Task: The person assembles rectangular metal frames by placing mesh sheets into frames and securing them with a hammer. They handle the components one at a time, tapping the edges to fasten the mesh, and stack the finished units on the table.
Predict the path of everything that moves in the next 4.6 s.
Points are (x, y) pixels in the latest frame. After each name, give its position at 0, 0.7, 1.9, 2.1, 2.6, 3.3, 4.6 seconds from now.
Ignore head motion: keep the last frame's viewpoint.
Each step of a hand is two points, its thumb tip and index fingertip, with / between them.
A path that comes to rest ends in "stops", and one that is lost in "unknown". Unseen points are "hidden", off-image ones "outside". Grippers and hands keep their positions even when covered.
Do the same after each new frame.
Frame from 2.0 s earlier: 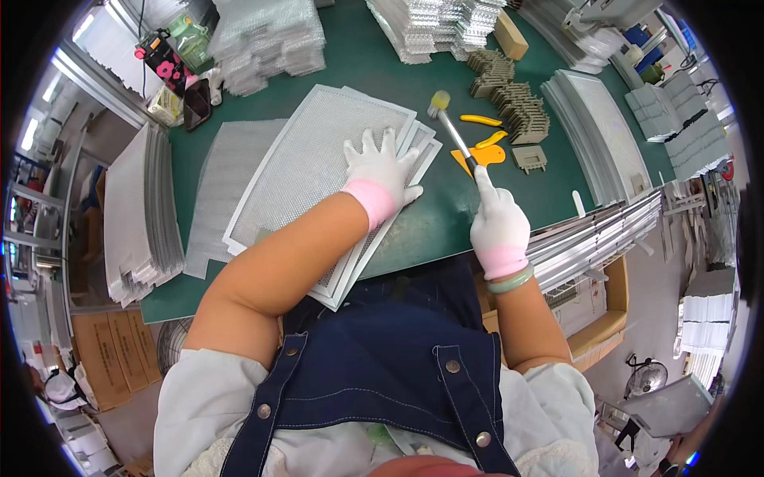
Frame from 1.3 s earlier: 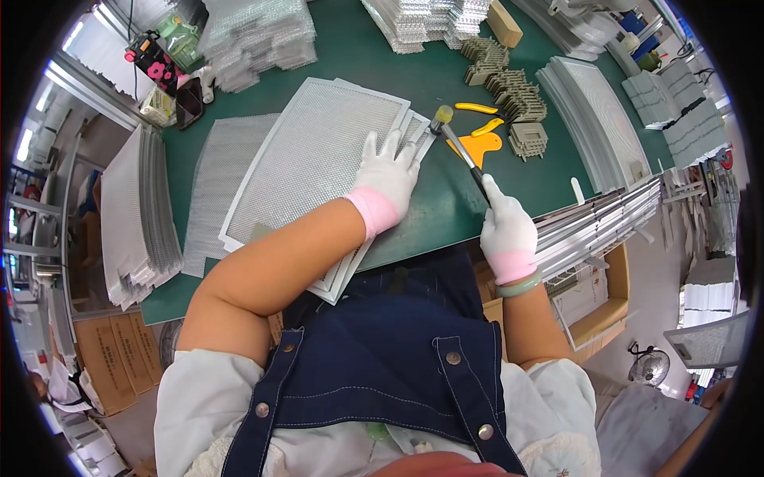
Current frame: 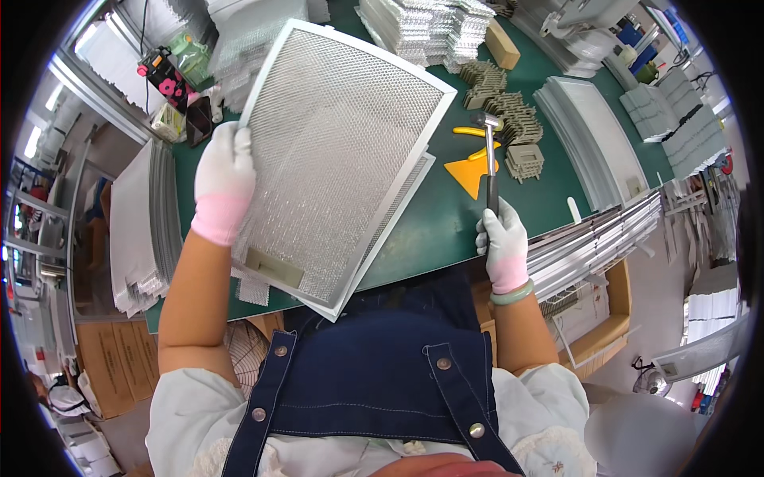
soft-faced hammer with black grip: (492, 176) (524, 169) (554, 213) (531, 205) (526, 199) hidden (633, 241)
metal-framed mesh filter: (328, 167) (369, 186) (467, 228) (441, 229) (431, 224) (434, 215) (453, 201)
metal-framed mesh filter: (346, 197) hidden (321, 204) (318, 198) (337, 179) (360, 160) (268, 211)
metal-framed mesh filter: hidden hidden (341, 190) (340, 173) (343, 178) (323, 231) hidden
metal-framed mesh filter: (394, 209) hidden (351, 198) (350, 177) (289, 248) (302, 256) hidden
left hand: (244, 129)/(241, 129) (258, 127)/(257, 121) (279, 215)/(256, 191) (288, 221)/(267, 196) (314, 201)/(298, 211) (336, 222)/(332, 203) (351, 164)/(403, 118)
right hand: (486, 212)/(487, 197) (488, 229)/(483, 213) (546, 237)/(530, 222) (510, 241)/(492, 227) (495, 245)/(482, 232) (499, 236)/(485, 227) (603, 270)/(601, 258)

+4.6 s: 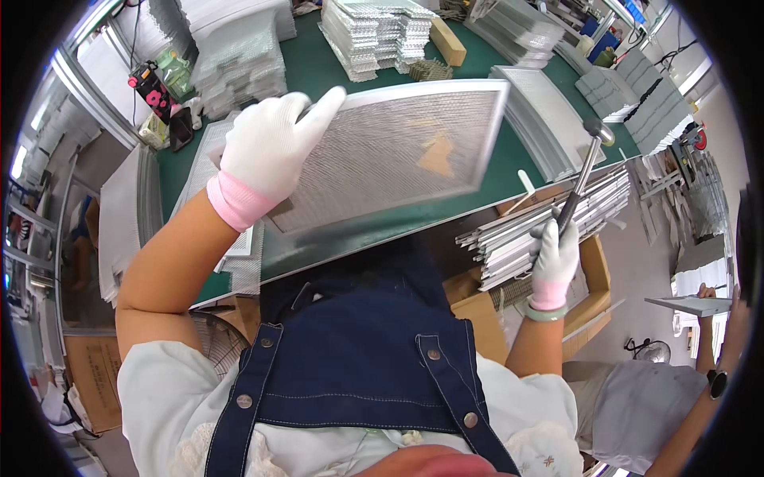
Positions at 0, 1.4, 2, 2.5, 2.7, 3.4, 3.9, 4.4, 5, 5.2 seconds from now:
soft-faced hammer with black grip: (579, 188) (514, 152) (581, 173) (610, 211) (605, 203) (557, 144) (560, 149) (555, 148) (453, 182) (424, 220)
metal-framed mesh filter: (382, 155) (390, 166) (421, 189) (412, 177) (413, 176) (410, 182) (416, 156) (406, 168) (367, 193) (367, 193)
left hand: (299, 133)/(335, 94) (334, 172)/(348, 149) (358, 256)/(378, 242) (367, 260)/(383, 253) (373, 267)/(385, 247) (373, 162)/(356, 122) (347, 182)/(345, 173) (338, 196)/(340, 191) (248, 179)/(222, 170) (268, 213)/(245, 203)
right hand: (552, 220)/(551, 212) (513, 172)/(500, 178) (551, 220)/(540, 209) (542, 266)/(540, 250) (542, 266)/(540, 246) (523, 185)/(520, 153) (513, 178)/(517, 162) (503, 176)/(506, 165) (458, 227)/(460, 216) (439, 260)/(446, 250)

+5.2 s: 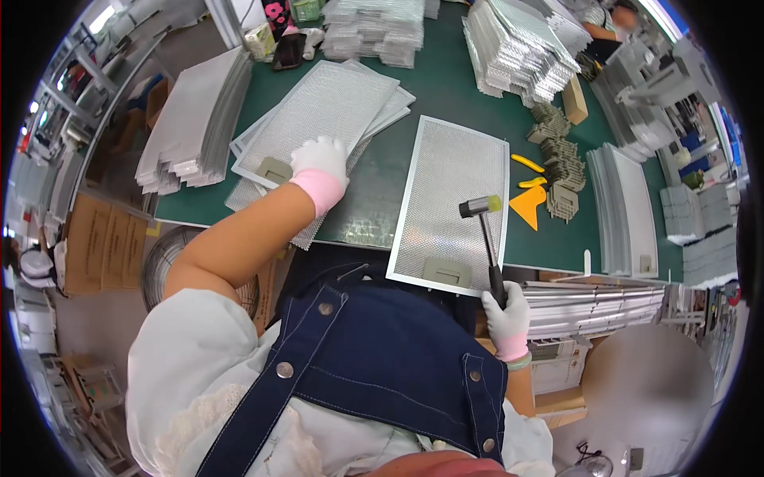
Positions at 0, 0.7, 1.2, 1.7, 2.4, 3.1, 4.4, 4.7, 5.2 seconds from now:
soft-faced hammer with black grip: (491, 254) (587, 303) (574, 338) (651, 311) (639, 325) (627, 274) (642, 162) (638, 164) (580, 249)
metal-framed mesh filter: (454, 203) (513, 207) (558, 270) (648, 257) (641, 255) stops
metal-framed mesh filter: (316, 123) (339, 121) (339, 121) (339, 121) (375, 56) (517, 198) (451, 152) (453, 151) (447, 203)
left hand: (349, 175)/(330, 155) (465, 218)/(471, 215) (536, 246)/(532, 242) (442, 160)/(449, 126) (311, 90)/(315, 76) (418, 224)/(459, 235) (449, 116)/(452, 99) (450, 116)/(453, 100) (468, 136)/(489, 122)
right hand: (486, 298)/(496, 290) (546, 306)/(552, 308) (555, 351)/(550, 340) (642, 298)/(640, 299) (621, 317)/(626, 315) (590, 285)/(599, 281) (632, 208)/(651, 169) (620, 213)/(630, 173) (562, 283)/(583, 258)

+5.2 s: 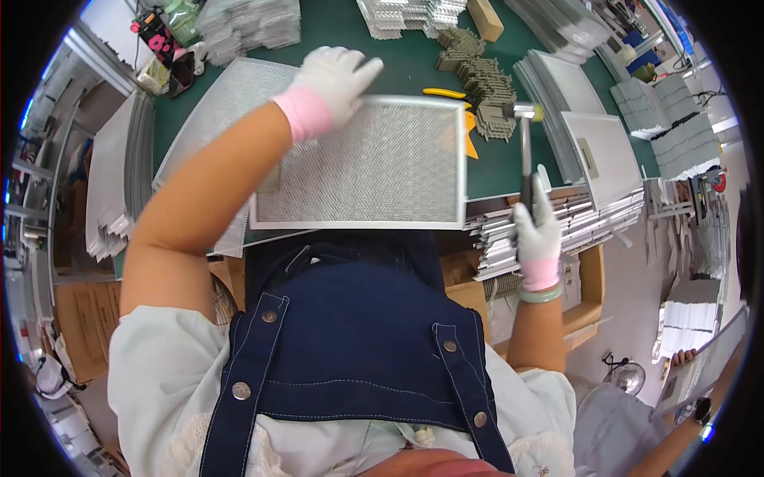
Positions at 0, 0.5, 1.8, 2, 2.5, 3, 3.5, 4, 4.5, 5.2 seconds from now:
soft-faced hammer with black grip: (526, 167) (491, 215) (496, 180) (493, 187) (491, 228) (596, 178) (589, 133) (551, 172) (492, 230) (510, 202)
metal-framed mesh filter: (358, 163) (354, 174) (356, 199) (355, 201) (356, 206) (404, 167) (422, 178) (344, 139) (353, 160) (367, 160)
left hand: (360, 88)/(378, 66) (439, 168)/(441, 143) (440, 203)/(449, 172) (439, 205)/(447, 174) (382, 149)/(371, 139) (407, 109)/(391, 96) (419, 143)/(402, 130) (365, 205)/(378, 181) (399, 211)/(421, 193) (426, 195)/(443, 170)
right hand: (517, 208)/(533, 177) (481, 254)/(496, 227) (513, 226)/(503, 193) (511, 229)/(503, 195) (477, 255)/(493, 233) (548, 192)/(551, 171) (546, 139)/(540, 135) (524, 207)/(523, 184) (497, 272)/(502, 234) (516, 250)/(517, 209)

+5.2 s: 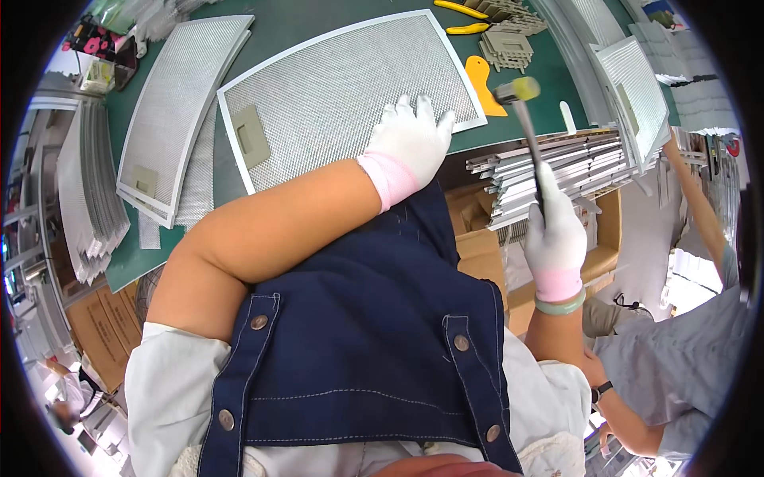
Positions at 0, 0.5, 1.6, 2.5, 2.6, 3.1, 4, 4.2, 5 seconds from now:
soft-faced hammer with black grip: (534, 149) (565, 161) (579, 183) (670, 130) (676, 127) (637, 129) (601, 101) (595, 81) (563, 100)
metal-framed mesh filter: (349, 101) (349, 97) (422, 111) (426, 84) (419, 84) (396, 117) (403, 191) (419, 191) (380, 139)
left hand: (426, 138)/(445, 107) (429, 124)/(434, 101) (279, 46)/(271, 53) (271, 116)/(282, 100) (282, 134)/(290, 114) (234, 110)/(215, 54) (484, 125)/(457, 101) (482, 104)/(485, 47) (311, 43)/(301, 17)
right hand: (540, 208)/(544, 160) (543, 205)/(570, 163) (523, 187)/(537, 180) (607, 121)/(621, 116) (607, 119)/(625, 113) (561, 129)/(587, 123) (507, 134)/(544, 121) (506, 113)/(536, 101) (547, 133)/(556, 115)

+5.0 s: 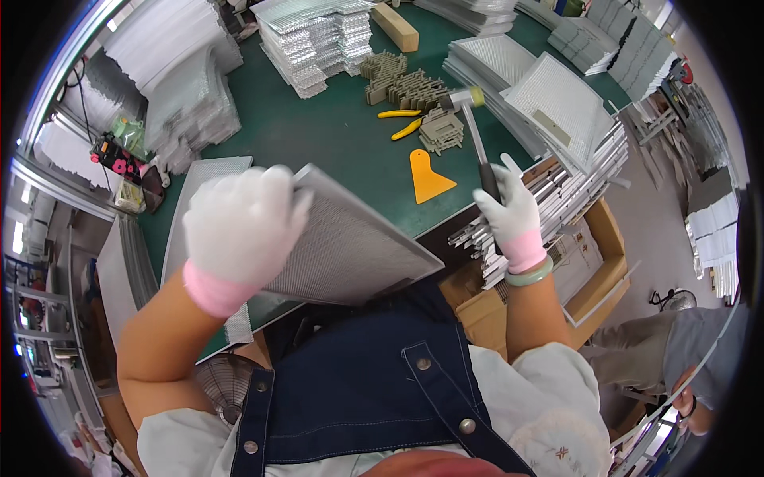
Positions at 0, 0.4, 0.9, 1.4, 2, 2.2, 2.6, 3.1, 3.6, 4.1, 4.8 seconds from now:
soft-faced hammer with black grip: (482, 157) (486, 155) (482, 157) (478, 159) (478, 159) (478, 159) (478, 159) (487, 159) (441, 259) (433, 264) (369, 259)
metal-framed mesh filter: (340, 244) (291, 253) (483, 176) (567, 199) (559, 178) (430, 140) (336, 229) (331, 197) (329, 198) (337, 192) (322, 183)
left hand: (286, 195)/(276, 182) (196, 242)/(183, 189) (404, 161)/(440, 39) (440, 470)/(497, 475) (460, 429)/(506, 398) (424, 313)/(435, 244) (331, 284)/(357, 265) (305, 239)/(316, 215) (362, 257)/(357, 250) (359, 254)/(367, 249) (326, 230)/(323, 229)
right hand: (476, 191)/(484, 172) (481, 158)/(497, 144) (556, 131)/(532, 128) (620, 186)/(600, 180) (605, 189)/(594, 174) (521, 196)/(506, 194) (450, 266)/(454, 263) (480, 169)/(496, 156) (473, 292)/(463, 252) (473, 303)/(457, 266) (420, 285)/(393, 250)

